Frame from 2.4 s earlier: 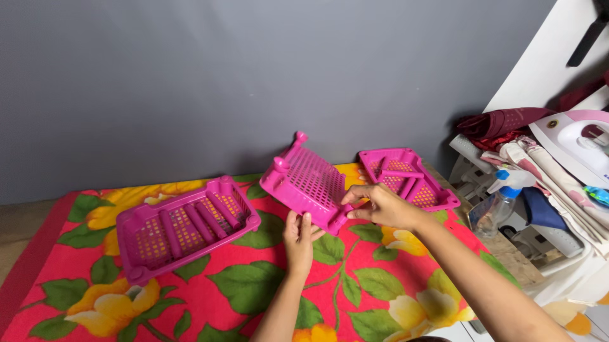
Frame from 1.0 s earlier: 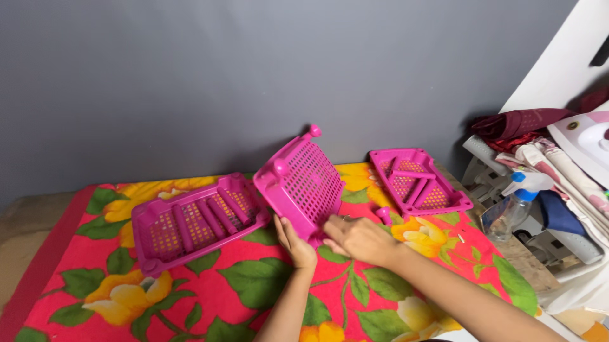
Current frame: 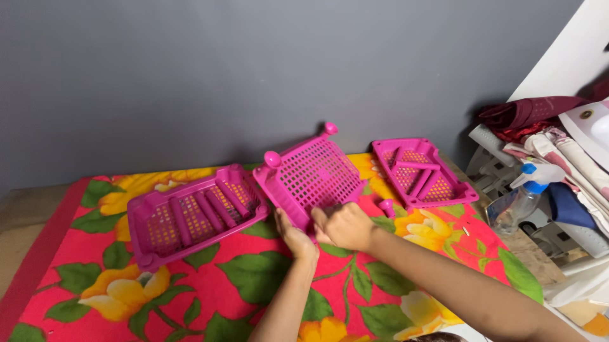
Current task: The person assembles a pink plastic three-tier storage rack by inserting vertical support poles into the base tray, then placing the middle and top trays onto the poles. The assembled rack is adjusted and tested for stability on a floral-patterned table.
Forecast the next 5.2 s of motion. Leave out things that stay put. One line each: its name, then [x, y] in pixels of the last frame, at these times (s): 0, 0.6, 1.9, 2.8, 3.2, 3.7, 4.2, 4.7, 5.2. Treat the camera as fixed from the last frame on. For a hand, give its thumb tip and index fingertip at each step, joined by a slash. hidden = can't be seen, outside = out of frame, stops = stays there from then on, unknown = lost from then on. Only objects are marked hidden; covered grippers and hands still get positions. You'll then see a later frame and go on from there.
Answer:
pink perforated base tray with feet: [310, 182] [312, 186] [332, 176] [316, 181] [312, 184] [309, 187] [313, 177] [311, 182] [299, 181]
small pink plastic foot: hidden hidden [274, 179] [259, 175] [258, 175] [258, 177] [266, 165] [261, 163] [250, 153]
small pink plastic foot: [386, 207] [386, 207] hidden [393, 204] [366, 198] [362, 205] [364, 211] [361, 214] [352, 217]
left hand: [279, 213]/[275, 205] [276, 212]/[280, 201] [281, 205]/[300, 185] [334, 209]/[332, 201] [332, 211]/[329, 199] [331, 214]/[330, 203] [333, 215]/[331, 203] [322, 214]/[322, 205] [291, 212]/[292, 204]
right hand: [316, 226]/[324, 217] [312, 229]/[316, 212] [378, 176]/[380, 182] [394, 211]/[396, 206] [369, 208]/[369, 203] [365, 214]/[357, 196] [363, 221]/[360, 207] [355, 219]/[362, 206] [322, 217]/[333, 215]

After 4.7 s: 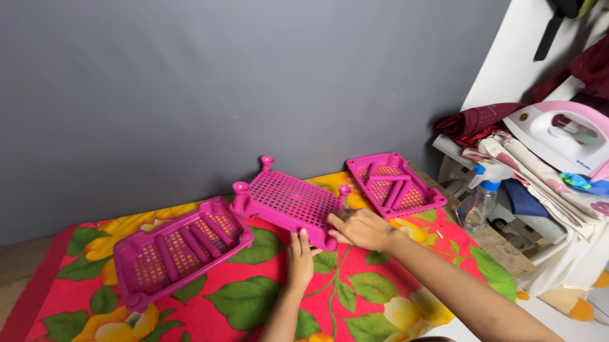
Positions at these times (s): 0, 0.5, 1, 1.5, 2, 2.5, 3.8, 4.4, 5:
pink perforated base tray with feet: [290, 203] [280, 204] [279, 204] [281, 203] [279, 208] [283, 208] [318, 220] [323, 214] [326, 212]
small pink plastic foot: [241, 191] [229, 182] [233, 174] [232, 171] [227, 185] [235, 179] hidden hidden hidden
small pink plastic foot: [335, 229] [327, 233] [319, 237] hidden hidden hidden hidden hidden hidden
left hand: [303, 233]/[303, 224] [274, 234]/[276, 227] [290, 230]/[279, 222] [273, 232]/[275, 223] [267, 234]/[268, 226] [270, 232]/[275, 224] [265, 229]/[267, 225] [268, 224]/[275, 221] [269, 222]/[277, 217]
right hand: [331, 234]/[337, 221] [302, 236]/[312, 232] [316, 229]/[322, 225] [305, 237]/[306, 228] [292, 233]/[310, 239] [292, 234]/[303, 234] [378, 194]/[374, 193] [400, 191]/[396, 186] [397, 184]/[389, 170]

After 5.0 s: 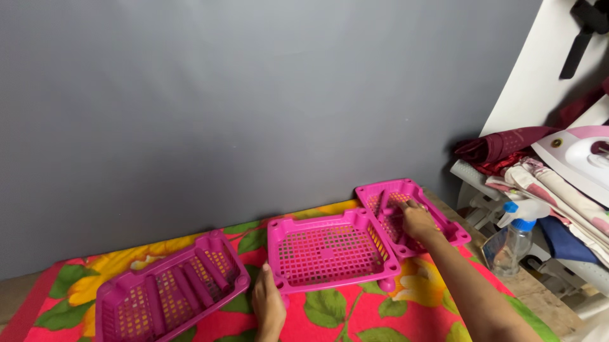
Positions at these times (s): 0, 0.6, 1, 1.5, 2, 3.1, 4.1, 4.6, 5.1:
pink plastic support pole: [400, 208] [411, 195] [381, 196] [372, 193] [367, 195] [356, 191] stops
pink plastic support pole: [383, 204] [383, 204] [383, 204] [383, 204] [383, 204] [382, 205] [389, 216] [392, 230] [391, 234]
right hand: [410, 218]/[400, 202] [409, 202]/[409, 192] [386, 195]/[390, 184] [374, 188]/[373, 167] [368, 189]/[370, 172] [382, 210]/[377, 204] [391, 233]/[391, 225] [392, 250]/[394, 243] [387, 256]/[390, 251]

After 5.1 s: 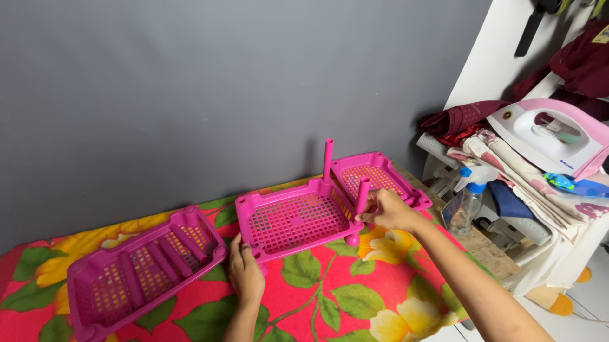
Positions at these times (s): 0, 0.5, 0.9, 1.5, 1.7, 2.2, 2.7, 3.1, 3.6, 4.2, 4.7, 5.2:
pink plastic support pole: hidden hidden hidden [378, 210] [379, 210] [373, 143] [272, 233] [253, 241] [251, 239] [252, 239] [256, 238] [256, 238]
right hand: [358, 220]/[361, 216] [355, 219]/[364, 213] [371, 227]/[369, 220] [390, 208]/[383, 201] [392, 206]/[381, 192] [379, 153]/[375, 146] [278, 232]/[275, 223] [254, 244]/[245, 222] [248, 243]/[246, 237] [245, 245]/[249, 230] [390, 174]/[383, 169] [404, 210]/[395, 209]

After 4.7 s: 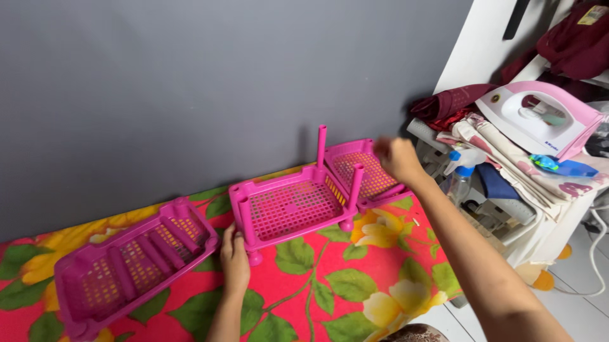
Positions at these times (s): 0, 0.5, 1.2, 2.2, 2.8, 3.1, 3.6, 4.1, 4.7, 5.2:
pink perforated shelf tray: [368, 174] [368, 174] [368, 174] [368, 174] [368, 174] [368, 174] [368, 174] [372, 174] [373, 124] [302, 110]
pink plastic support pole: [387, 194] [385, 193] [307, 132] [209, 178] [203, 172] [207, 170] [224, 175] stops
left hand: [237, 234]/[240, 222] [238, 232]/[240, 219] [240, 234]/[237, 220] [237, 227]/[235, 218] [238, 228]/[236, 219] [238, 228]/[237, 219] [241, 228]/[240, 218] [241, 232]/[240, 221] [221, 243]/[216, 225] [177, 145]/[181, 124]
right hand: [380, 154]/[374, 150] [395, 191]/[386, 190] [328, 137]/[316, 126] [232, 169]/[221, 172] [225, 155]/[220, 148] [224, 154]/[229, 148] [266, 115]/[267, 91] [381, 218]/[375, 208] [412, 153]/[418, 149] [379, 127]/[369, 122]

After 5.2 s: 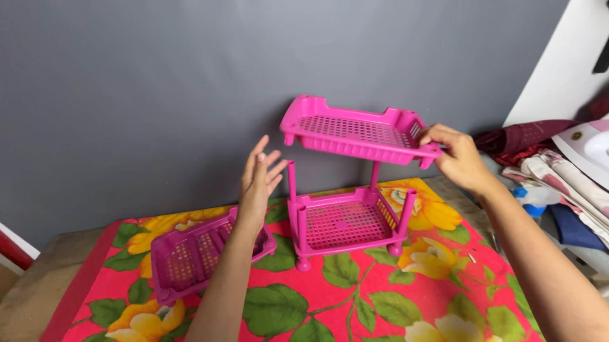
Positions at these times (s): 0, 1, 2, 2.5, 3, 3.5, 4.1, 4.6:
pink perforated shelf tray: [360, 131] [348, 166] [351, 141] [346, 159] [342, 156] [352, 164] [345, 168] [349, 173]
left hand: [259, 154]/[262, 138] [298, 201]/[294, 185] [295, 195]/[292, 176] [252, 155]/[269, 151] [276, 161]/[265, 154] [289, 165]/[294, 155] [296, 190]/[285, 164] [296, 190]/[288, 169]
right hand: [432, 151]/[423, 146] [427, 172]/[408, 154] [424, 146]/[423, 124] [415, 125]/[407, 118] [415, 135]/[413, 129] [425, 164]/[423, 160] [412, 167]/[413, 162] [415, 167]/[415, 165]

